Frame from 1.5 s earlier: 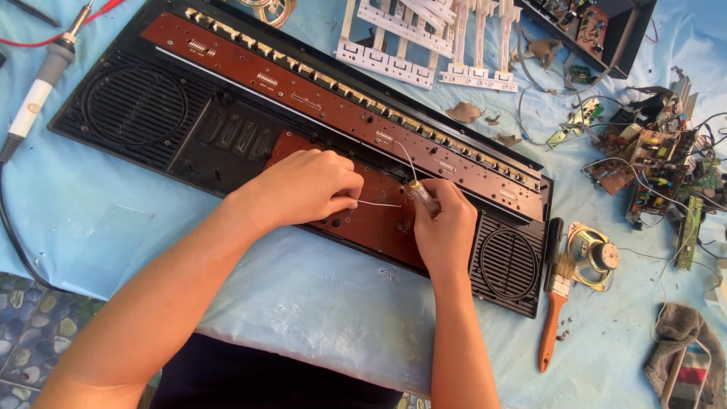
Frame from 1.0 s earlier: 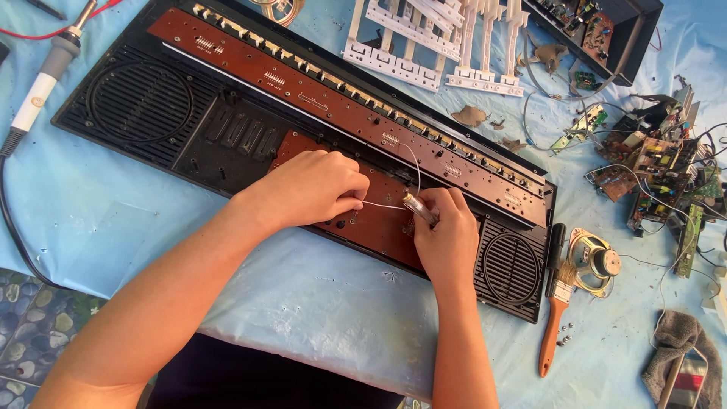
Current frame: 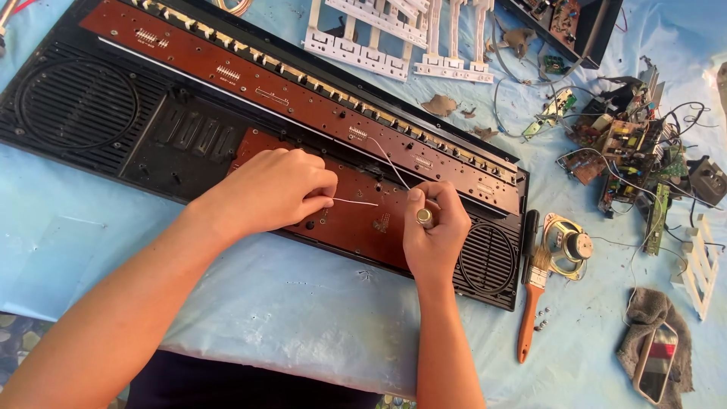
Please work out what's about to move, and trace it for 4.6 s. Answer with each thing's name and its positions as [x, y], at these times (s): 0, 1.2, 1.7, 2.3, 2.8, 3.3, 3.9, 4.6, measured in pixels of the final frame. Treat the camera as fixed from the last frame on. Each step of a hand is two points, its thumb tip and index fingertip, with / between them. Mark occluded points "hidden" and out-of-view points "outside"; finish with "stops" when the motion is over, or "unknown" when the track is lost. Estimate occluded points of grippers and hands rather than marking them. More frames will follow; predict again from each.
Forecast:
clear-handled screwdriver with brass cap: [427, 217] [416, 193] [448, 191] [424, 192] [421, 192] [404, 196] [401, 194] [405, 199]
left hand: [325, 199]/[319, 200] [358, 171]/[385, 158] [404, 179]/[409, 182] [378, 169]/[383, 182] [372, 169]/[381, 175] [375, 171]/[391, 166] [370, 174]/[388, 168] [379, 188]/[384, 175]
right hand: [419, 191]/[411, 198] [400, 188]/[390, 197] [438, 186]/[434, 181] [422, 192]/[415, 191] [415, 189]/[409, 190] [393, 194]/[395, 192] [389, 191]/[394, 192] [400, 200]/[401, 198]

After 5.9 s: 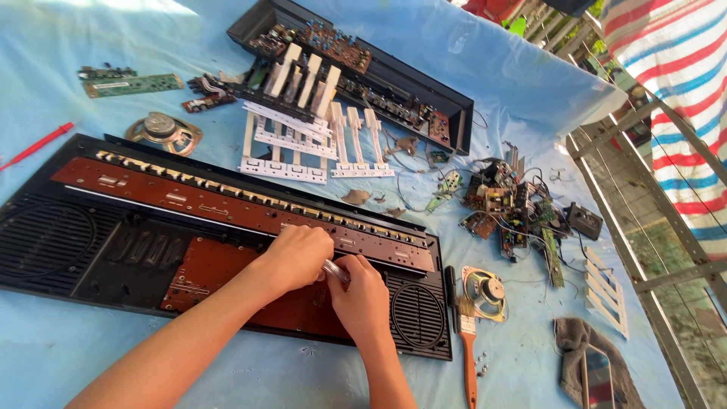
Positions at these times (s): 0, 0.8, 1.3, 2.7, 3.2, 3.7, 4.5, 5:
clear-handled screwdriver with brass cap: [337, 273] hidden hidden [366, 256] [369, 257] [371, 256] [323, 281] [323, 283]
left hand: [314, 266]/[313, 267] [324, 253]/[322, 259] [341, 235]/[340, 243] [326, 262]/[323, 256] [327, 263]/[323, 257] [326, 264]/[324, 257] [286, 282]/[276, 270] [267, 286]/[259, 286]

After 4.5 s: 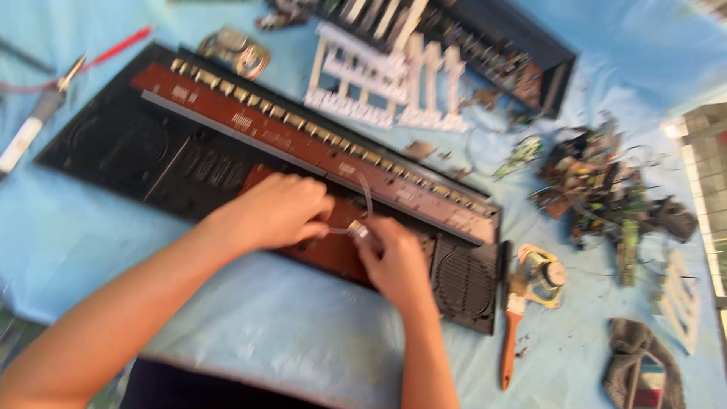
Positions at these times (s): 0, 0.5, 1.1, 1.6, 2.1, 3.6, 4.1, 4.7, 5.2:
clear-handled screwdriver with brass cap: [366, 236] [366, 238] [372, 236] [383, 233] [377, 236] [383, 241] [427, 244] [389, 249] [385, 241]
thin white wire: [336, 231] [330, 232] [334, 219] [339, 214] [342, 209] [345, 210] [347, 213] [347, 215] [359, 192]
left hand: [328, 231]/[320, 216] [309, 231]/[300, 229] [312, 219]/[303, 221] [311, 209]/[308, 211] [318, 204]/[319, 208] [321, 217]/[313, 214] [326, 206]/[318, 212] [323, 198]/[317, 204] [341, 177]/[341, 175]
right hand: [359, 240]/[361, 228] [361, 235]/[363, 234] [364, 234]/[363, 226] [372, 228]/[370, 225] [366, 232]/[368, 232] [373, 234]/[373, 221] [415, 235]/[405, 225] [371, 233]/[366, 236] [368, 226]/[365, 221]

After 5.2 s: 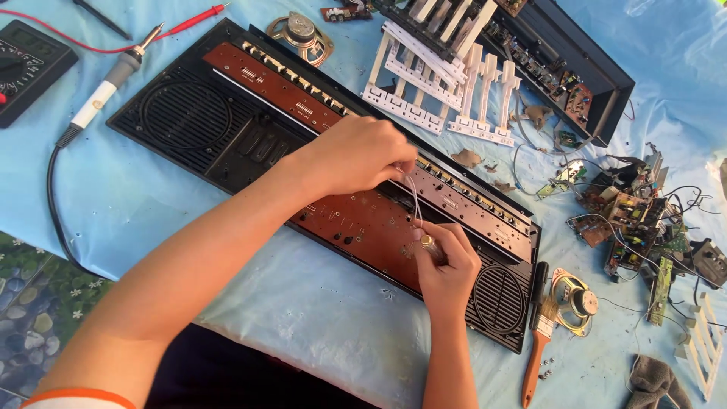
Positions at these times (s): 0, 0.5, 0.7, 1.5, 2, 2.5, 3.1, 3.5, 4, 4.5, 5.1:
clear-handled screwdriver with brass cap: [433, 248] [482, 255] [476, 250] [404, 244] [397, 239] [402, 242] [395, 242] [494, 279] [454, 276] stops
thin white wire: [413, 195] [457, 200] [453, 200] [406, 192] [407, 190] [410, 188] [400, 185] [451, 197] [455, 202] stops
left hand: [397, 178]/[397, 176] [436, 182]/[433, 181] [432, 182]/[428, 181] [397, 172]/[396, 173] [397, 171]/[398, 172] [401, 170]/[401, 170] [384, 160]/[393, 165] [442, 196]/[445, 192] [449, 213]/[445, 209] [450, 213]/[446, 209] [455, 218]/[451, 214]
right hand: [417, 230]/[415, 225] [474, 230]/[474, 226] [468, 230]/[470, 225] [399, 222]/[395, 216] [396, 223]/[390, 218] [400, 220]/[394, 215] [397, 224]/[390, 213] [492, 240]/[513, 236] [453, 232]/[461, 233] [456, 234]/[458, 237] [461, 236]/[464, 244]

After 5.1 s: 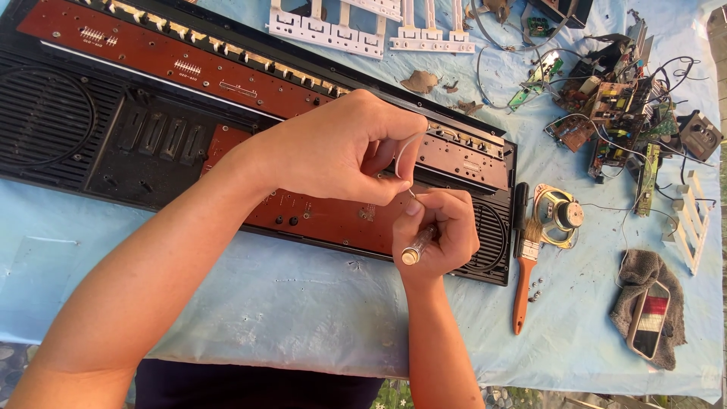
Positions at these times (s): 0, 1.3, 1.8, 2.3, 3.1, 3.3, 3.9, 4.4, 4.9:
thin white wire: [400, 157] [387, 153] [386, 149] [384, 147] [384, 151] [383, 149] [384, 150] [350, 89] [331, 76]
left hand: [400, 183]/[393, 182] [390, 185]/[385, 183] [389, 180]/[384, 177] [391, 177]/[385, 177] [394, 178]/[387, 180] [393, 178]/[385, 177] [390, 182]/[386, 182] [347, 115]/[346, 117] [295, 99]/[309, 104]
right hand: [416, 198]/[422, 204] [410, 204]/[414, 203] [410, 208]/[416, 206] [410, 207]/[414, 204] [404, 200]/[415, 199] [404, 200]/[420, 200] [409, 196]/[414, 200] [395, 204]/[434, 190] [401, 201]/[424, 189]

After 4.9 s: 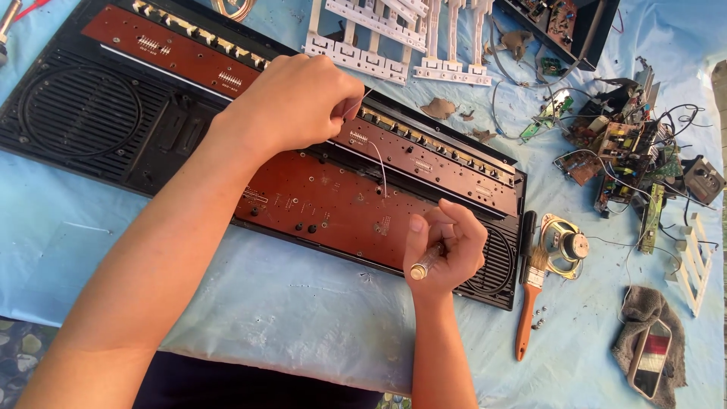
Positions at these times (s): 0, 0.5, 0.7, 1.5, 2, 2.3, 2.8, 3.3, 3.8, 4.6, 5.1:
clear-handled screwdriver with brass cap: [428, 260] [427, 261] [426, 261] [426, 261] [417, 256] [414, 256] [417, 252] [423, 260] [441, 266] [442, 270] [425, 250]
thin white wire: [362, 98] [367, 103] [368, 106] [364, 101] [415, 165] [423, 167] [428, 167] [427, 173] [436, 176] [438, 186] [409, 205]
left hand: [327, 116]/[339, 122] [326, 117]/[339, 128] [328, 119]/[339, 130] [331, 116]/[339, 125] [399, 189]/[405, 196] [406, 194]/[413, 197] [413, 204]/[414, 211] [415, 214]/[417, 221] [421, 220]/[426, 226] [395, 212]/[415, 213] [372, 197]/[378, 206]
right hand: [421, 218]/[443, 209] [420, 218]/[442, 210] [420, 219]/[443, 211] [420, 218]/[442, 210] [405, 213]/[412, 199] [410, 209]/[406, 213] [406, 211]/[406, 215] [410, 220]/[411, 224] [434, 226]/[420, 221] [437, 232]/[429, 212] [421, 213]/[418, 201]

